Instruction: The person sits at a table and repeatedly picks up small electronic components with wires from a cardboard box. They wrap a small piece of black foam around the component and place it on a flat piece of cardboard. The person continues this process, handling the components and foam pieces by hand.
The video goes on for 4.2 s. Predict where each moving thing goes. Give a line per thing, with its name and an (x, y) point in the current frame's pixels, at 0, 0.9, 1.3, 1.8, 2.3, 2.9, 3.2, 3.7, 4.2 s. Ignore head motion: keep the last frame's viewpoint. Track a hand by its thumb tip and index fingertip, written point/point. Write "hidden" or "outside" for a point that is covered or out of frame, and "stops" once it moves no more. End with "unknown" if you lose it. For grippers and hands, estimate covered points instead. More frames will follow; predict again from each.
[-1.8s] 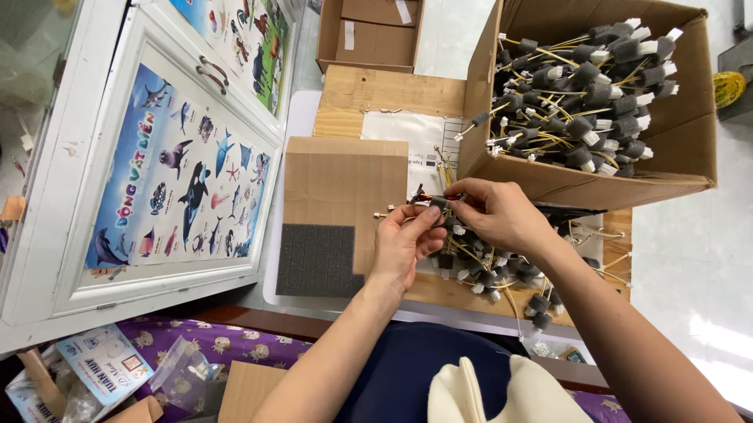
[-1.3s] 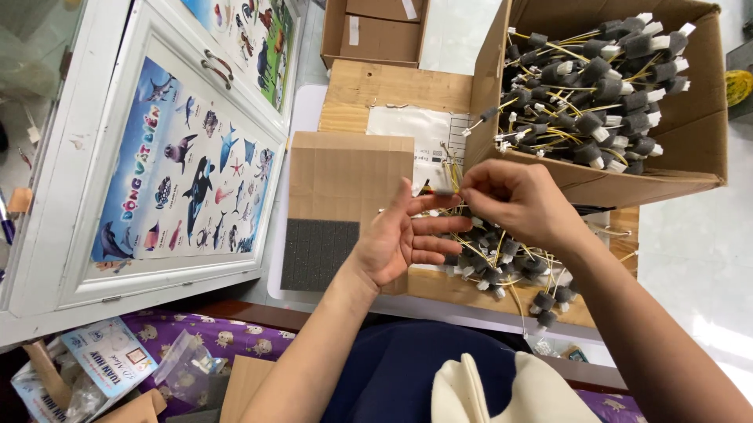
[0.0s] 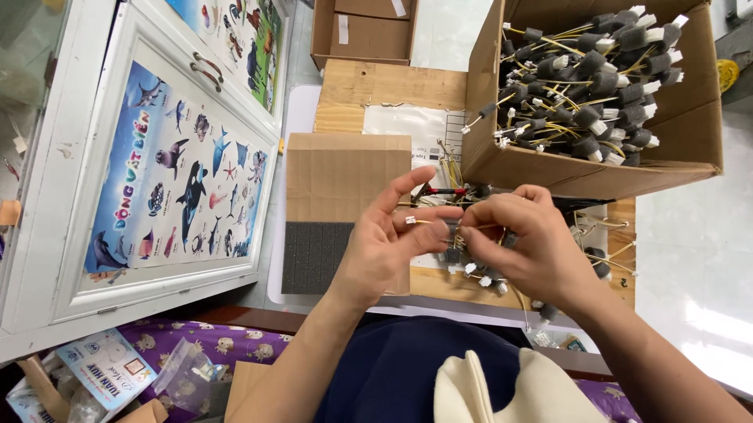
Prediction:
yellow wire harness with white connectors: hidden hidden hidden (445, 230) (471, 238) (461, 196) stops
small black foam strip: hidden hidden hidden hidden hidden (355, 237) (353, 237) (421, 213) (442, 202)
left hand: (439, 228)/(431, 173) (422, 223)/(420, 202) (508, 333)/(524, 306) (421, 203)/(437, 219) (462, 268)/(455, 239) (352, 246)/(355, 217) (352, 254)/(351, 233) (415, 220)/(403, 200) (433, 208)/(428, 207)
right hand: (468, 238)/(471, 231) (530, 296)/(539, 290) (516, 281)/(512, 290) (499, 226)/(492, 218) (480, 194)/(464, 188) (459, 195)/(452, 188) stops

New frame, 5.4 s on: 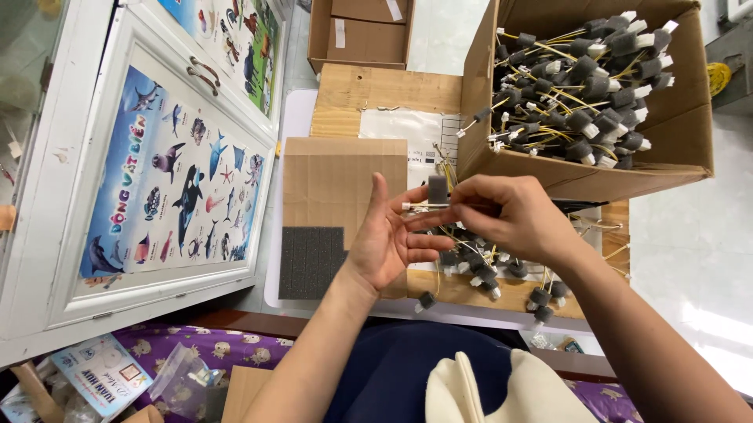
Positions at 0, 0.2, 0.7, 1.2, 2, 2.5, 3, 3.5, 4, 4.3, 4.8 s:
yellow wire harness with white connectors: (449, 207) (450, 214) (454, 224) (458, 233) hidden hidden hidden hidden hidden hidden hidden
yellow wire harness with white connectors: hidden hidden hidden hidden (431, 232) (454, 198) (455, 200) (456, 201) (455, 202) (457, 195) (455, 220)
small black foam strip: (438, 190) (441, 222) (436, 217) (447, 233) hidden hidden hidden hidden hidden hidden hidden
small black foam strip: hidden hidden hidden hidden hidden hidden (330, 240) (439, 209) (444, 208) (439, 194) (438, 217)
left hand: (372, 174)/(435, 191) (434, 211)/(442, 204) (410, 205)/(425, 177) (445, 247)/(435, 180) (427, 224)/(431, 233) (372, 194)/(376, 189) (344, 254)/(332, 234) (429, 215)/(423, 213) (436, 200)/(430, 202) (405, 194)/(448, 212) (441, 221)/(438, 179)
right hand: (459, 210)/(455, 198) (458, 216)/(456, 209) (460, 232)/(460, 224) (463, 228)/(465, 237) (442, 253)/(436, 225) (449, 202)/(452, 191) (453, 202)/(455, 189) (455, 201)/(456, 190) (458, 204)/(453, 192) (459, 191)/(460, 187) (464, 224)/(458, 214)

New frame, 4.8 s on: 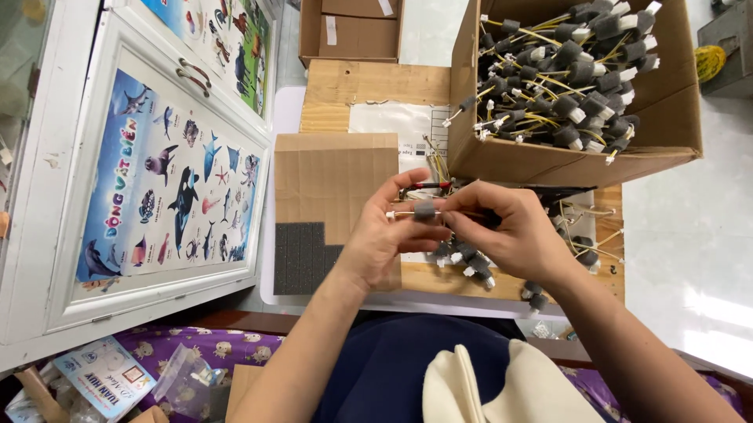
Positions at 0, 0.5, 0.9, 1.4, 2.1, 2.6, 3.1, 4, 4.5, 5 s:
yellow wire harness with white connectors: (442, 213) (450, 215) (469, 215) hidden hidden hidden hidden hidden hidden hidden
yellow wire harness with white connectors: hidden hidden hidden hidden (564, 235) (497, 227) (459, 243) (439, 214) (451, 222) (485, 226)
yellow wire harness with white connectors: hidden hidden hidden hidden hidden (454, 266) (428, 265) (419, 235) (435, 249) (348, 181)
small black foam strip: (425, 210) (435, 215) (451, 215) hidden hidden hidden hidden hidden hidden hidden
left hand: (429, 214)/(425, 173) (435, 233)/(410, 151) (444, 227)/(433, 171) (408, 203)/(385, 155) (490, 255)/(488, 227) (448, 277)/(446, 264) (435, 259)/(432, 252) (402, 220)/(401, 217) (426, 238)/(423, 231) (336, 179)/(338, 181)
right hand: (450, 216)/(445, 207) (456, 212)/(461, 230) (474, 211)/(476, 229) (639, 153)/(630, 155) (576, 233)/(569, 228) (493, 224)/(487, 228) (450, 256)/(459, 264) (467, 258)/(452, 198) (443, 268)/(429, 246) (482, 226)/(464, 234)

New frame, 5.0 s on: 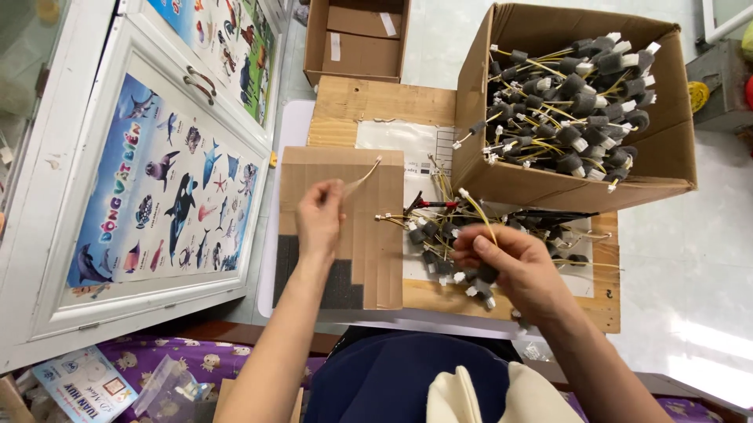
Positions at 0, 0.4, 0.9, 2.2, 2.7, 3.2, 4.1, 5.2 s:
yellow wire harness with white connectors: (487, 235) (462, 205) (436, 203) (452, 220) (451, 236) (445, 241) hidden hidden
yellow wire harness with white connectors: (353, 186) (350, 191) (350, 191) (350, 191) (350, 191) (350, 191) (350, 191) (437, 188)
small black foam strip: hidden hidden (348, 265) (434, 219) (432, 226) (436, 239) hidden hidden
left hand: (339, 183)/(341, 186) (343, 284)/(348, 249) (355, 271)/(344, 264) (385, 188)/(445, 211) (394, 201)/(424, 186) (440, 245)/(439, 198) (348, 277)/(347, 250) (321, 258)/(313, 247)
right hand: (484, 236)/(466, 243) (471, 208)/(460, 203) (436, 202)/(435, 193) (458, 226)/(456, 216) (459, 245)/(458, 236) (452, 239)/(449, 251) (402, 261)/(406, 260) (429, 198)/(426, 188)

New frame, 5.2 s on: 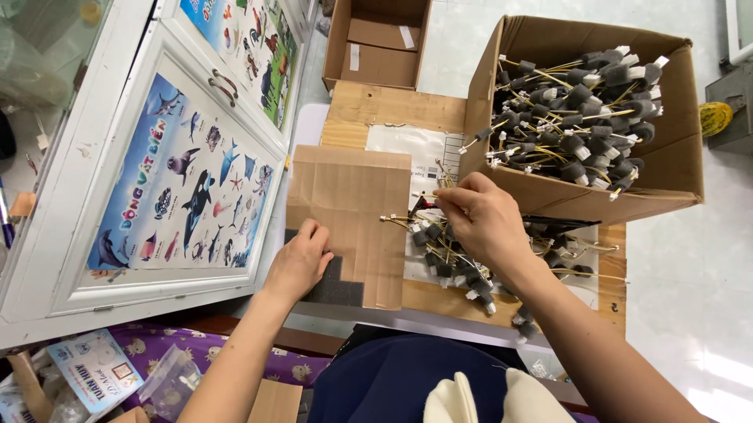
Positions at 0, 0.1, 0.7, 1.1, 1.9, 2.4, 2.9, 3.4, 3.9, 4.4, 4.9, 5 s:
yellow wire harness with white connectors: (447, 194) (446, 193) (447, 200) (451, 203) (458, 208) (461, 203) (455, 227) (464, 233) (465, 227) hidden hidden hidden
yellow wire harness with white connectors: hidden hidden hidden hidden hidden hidden hidden hidden hidden hidden (590, 246) (647, 221)
small black foam strip: hidden hidden (317, 252) (326, 227) (442, 218) (446, 205) (442, 221) (451, 234) hidden hidden hidden hidden
left hand: (331, 257)/(323, 246) (329, 256)/(318, 244) (328, 263)/(312, 243) (325, 232)/(315, 228) (437, 224)/(430, 228) (414, 201)/(453, 220) (433, 226)/(442, 199) (449, 248)/(440, 179) (448, 242)/(405, 156) (358, 223)/(344, 183) (312, 259)/(318, 227) (312, 260)/(313, 238)
right hand: (439, 202)/(436, 193) (435, 203)/(433, 197) (442, 207)/(437, 201) (451, 210)/(445, 191) (461, 215)/(457, 206) (464, 205)/(465, 204) (465, 233)/(467, 225) (469, 229)/(468, 239) (466, 236)/(465, 239) (646, 200)/(631, 205) (626, 238)/(630, 233) (637, 222)/(672, 201)

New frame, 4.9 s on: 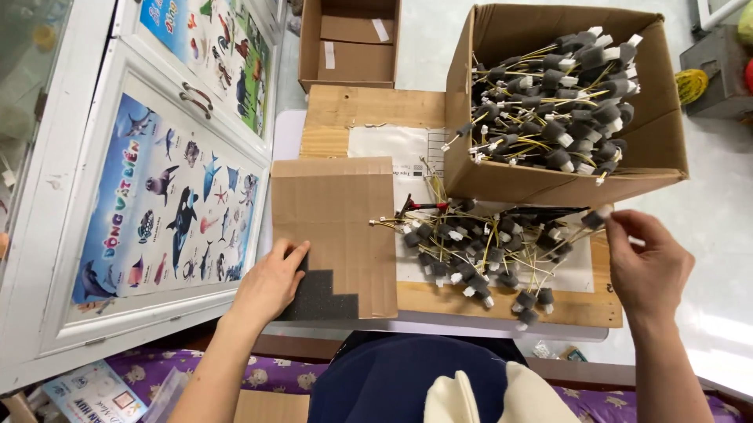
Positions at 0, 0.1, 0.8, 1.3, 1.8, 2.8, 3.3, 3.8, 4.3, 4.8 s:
yellow wire harness with white connectors: (576, 234) (629, 206) (428, 218) (423, 209) (443, 212) (437, 227) (439, 237) (530, 152) hidden hidden
yellow wire harness with white connectors: hidden hidden (374, 273) (351, 271) (339, 253) (339, 253) (339, 253) (386, 250) (418, 247) (426, 206)
small black foam strip: hidden (301, 264) (384, 196) (352, 214) (430, 221) (429, 232) (427, 238) hidden hidden hidden
left hand: (301, 275)/(304, 242) (302, 275)/(300, 253) (407, 228)/(378, 205) (348, 224)/(339, 219) (424, 230)/(422, 226) (427, 234)/(432, 216) (411, 241)/(409, 187) (408, 258)/(407, 227) (422, 266)/(420, 260) (361, 225)/(363, 224)
right hand: (610, 223)/(614, 218) (619, 208)/(650, 185) (428, 218)/(422, 209) (429, 215)/(422, 209) (445, 219)/(441, 205) (446, 233)/(444, 222) (448, 249)/(448, 237) (530, 148)/(526, 145) (445, 232)/(428, 194) (429, 207)/(430, 203)

